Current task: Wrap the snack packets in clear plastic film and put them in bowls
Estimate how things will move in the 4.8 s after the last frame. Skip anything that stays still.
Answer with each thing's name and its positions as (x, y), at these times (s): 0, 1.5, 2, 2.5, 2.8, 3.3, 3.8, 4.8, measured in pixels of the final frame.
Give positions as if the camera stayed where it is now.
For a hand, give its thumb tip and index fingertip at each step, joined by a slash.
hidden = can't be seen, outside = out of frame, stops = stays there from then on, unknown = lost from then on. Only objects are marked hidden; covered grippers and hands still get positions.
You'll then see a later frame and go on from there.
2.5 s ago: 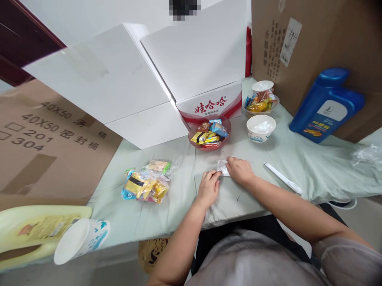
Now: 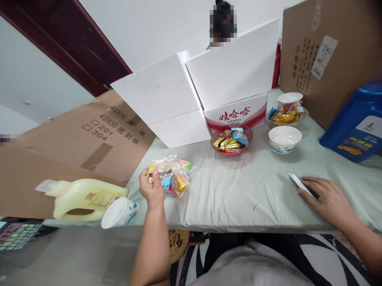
clear plastic film: (155, 171) hidden (230, 188) (233, 192) (236, 198) (236, 198) (236, 198) (239, 191)
yellow and black snack packet: (152, 172) hidden (228, 202) (231, 204) (217, 206) (227, 145) hidden hidden
yellow and black snack packet: hidden hidden (236, 181) (235, 181) (239, 177) (237, 178) (237, 157) (234, 145)
right hand: (300, 189)/(299, 185) (266, 193)/(264, 181) (264, 162)/(262, 158) (239, 190)/(235, 178) (245, 186)/(241, 176) (242, 187)/(240, 178) (246, 179)/(244, 172) (258, 185)/(260, 172)

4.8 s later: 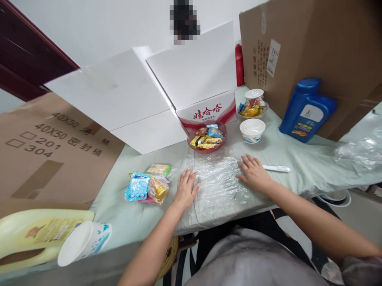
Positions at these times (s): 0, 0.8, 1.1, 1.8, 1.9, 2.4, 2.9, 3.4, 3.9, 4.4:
clear plastic film: (217, 184) (217, 187) (220, 188) (218, 181) (217, 181) (225, 180) (221, 181) (226, 189) (228, 187) (231, 189)
left hand: (198, 183)/(198, 174) (191, 225)/(197, 216) (188, 225)/(191, 226) (193, 184)/(194, 180) (190, 184)/(188, 178) (224, 195)/(221, 178) (212, 197)/(207, 178) (201, 221)/(202, 210) (207, 218)/(208, 209) (201, 193)/(203, 194)
right hand: (236, 176)/(236, 163) (253, 217)/(242, 204) (257, 204)/(251, 207) (242, 166)/(241, 162) (242, 167)/(241, 163) (248, 163)/(249, 156) (233, 186)/(232, 169) (260, 206)/(252, 196) (264, 194)/(259, 195) (261, 182)/(260, 183)

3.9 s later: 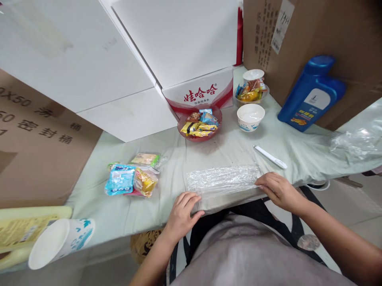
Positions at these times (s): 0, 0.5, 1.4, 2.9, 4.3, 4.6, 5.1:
clear plastic film: (224, 180) (227, 181) (228, 180) (223, 172) (224, 166) (222, 167) (220, 168)
left hand: (201, 209)/(202, 200) (195, 185)/(196, 185) (225, 199)/(220, 178) (217, 195)/(221, 185) (217, 161)/(220, 159) (217, 162)/(219, 159) (217, 177)/(220, 172)
right hand: (261, 186)/(256, 186) (258, 173)/(256, 173) (247, 195)/(244, 171) (220, 157)/(221, 157) (227, 163)/(223, 150) (226, 161)/(221, 161) (221, 166)/(218, 160)

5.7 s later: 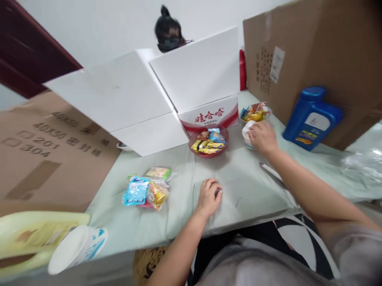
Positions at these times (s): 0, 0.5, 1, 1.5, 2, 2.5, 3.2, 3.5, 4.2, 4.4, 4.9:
white utility knife: (275, 177) (275, 177) (275, 174) (231, 189) (266, 177) (272, 179) stops
clear plastic film: (158, 195) (158, 195) (157, 193) (225, 193) (225, 189) (224, 195) (229, 189) (227, 187) (227, 189) (225, 189) (223, 197)
golden snack packet: (157, 195) (157, 195) (154, 193) (223, 192) (225, 190) (224, 199) (231, 188) (230, 188) (233, 184) (230, 185) (233, 184)
left hand: (219, 191)/(222, 189) (217, 193)/(220, 190) (157, 199)/(152, 190) (214, 196)/(205, 184) (217, 199)/(213, 184) (207, 197)/(208, 197) (212, 206)/(219, 201) (210, 190)/(210, 183) (203, 217)/(210, 224) (205, 219)/(216, 225) (224, 189)/(231, 179)
right hand: (247, 134)/(248, 131) (241, 143)/(249, 135) (278, 180)/(274, 174) (249, 196)/(240, 191) (272, 179)/(268, 177) (237, 189)/(233, 189) (239, 207)/(233, 204) (242, 183)/(239, 175) (250, 172)/(242, 168) (238, 186)/(231, 179) (247, 186)/(245, 178)

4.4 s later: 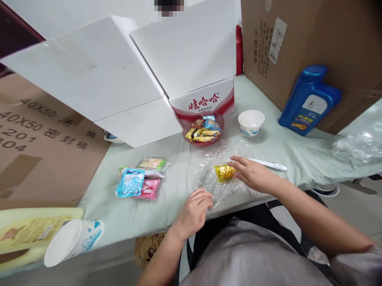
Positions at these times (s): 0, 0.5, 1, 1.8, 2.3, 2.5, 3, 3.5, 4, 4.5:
clear plastic film: (221, 176) (219, 184) (221, 180) (221, 183) (218, 181) (218, 181) (224, 182) (219, 180) (224, 188) (219, 184)
golden snack packet: (226, 172) (229, 171) (192, 127) stops
left hand: (201, 205)/(213, 210) (221, 176)/(227, 167) (206, 150)/(206, 144) (196, 216)/(200, 219) (190, 182)/(188, 176) (191, 182)/(187, 176) (216, 192)/(214, 176) (207, 193)/(201, 174) (197, 215)/(201, 207) (189, 189)/(187, 185)
right hand: (234, 173)/(227, 166) (243, 173)/(241, 165) (243, 174)/(241, 173) (259, 201)/(260, 200) (244, 168)/(242, 164) (241, 167)/(241, 162) (247, 165)/(246, 159) (233, 184)/(235, 164) (258, 198)/(255, 200) (247, 173)/(245, 173)

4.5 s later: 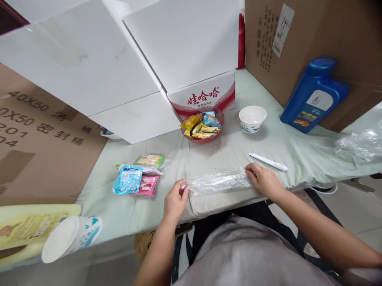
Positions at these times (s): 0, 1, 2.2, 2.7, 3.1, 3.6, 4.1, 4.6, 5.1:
clear plastic film: (218, 182) (232, 199) (216, 183) (218, 185) (219, 191) (215, 184) (219, 180) (247, 116) hidden
left hand: (188, 187)/(186, 183) (235, 201)/(232, 182) (203, 186)/(210, 185) (212, 186)/(212, 180) (218, 195)/(220, 192) (205, 191)/(213, 188) (215, 192)/(218, 191) (211, 188)/(214, 188) (201, 188)/(205, 186)
right hand: (247, 171)/(245, 171) (253, 204)/(246, 201) (222, 176)/(220, 161) (228, 205)/(223, 202) (227, 207)/(224, 209) (214, 176)/(216, 177) (222, 171)/(220, 169) (249, 120)/(243, 117) (246, 130)/(249, 121)

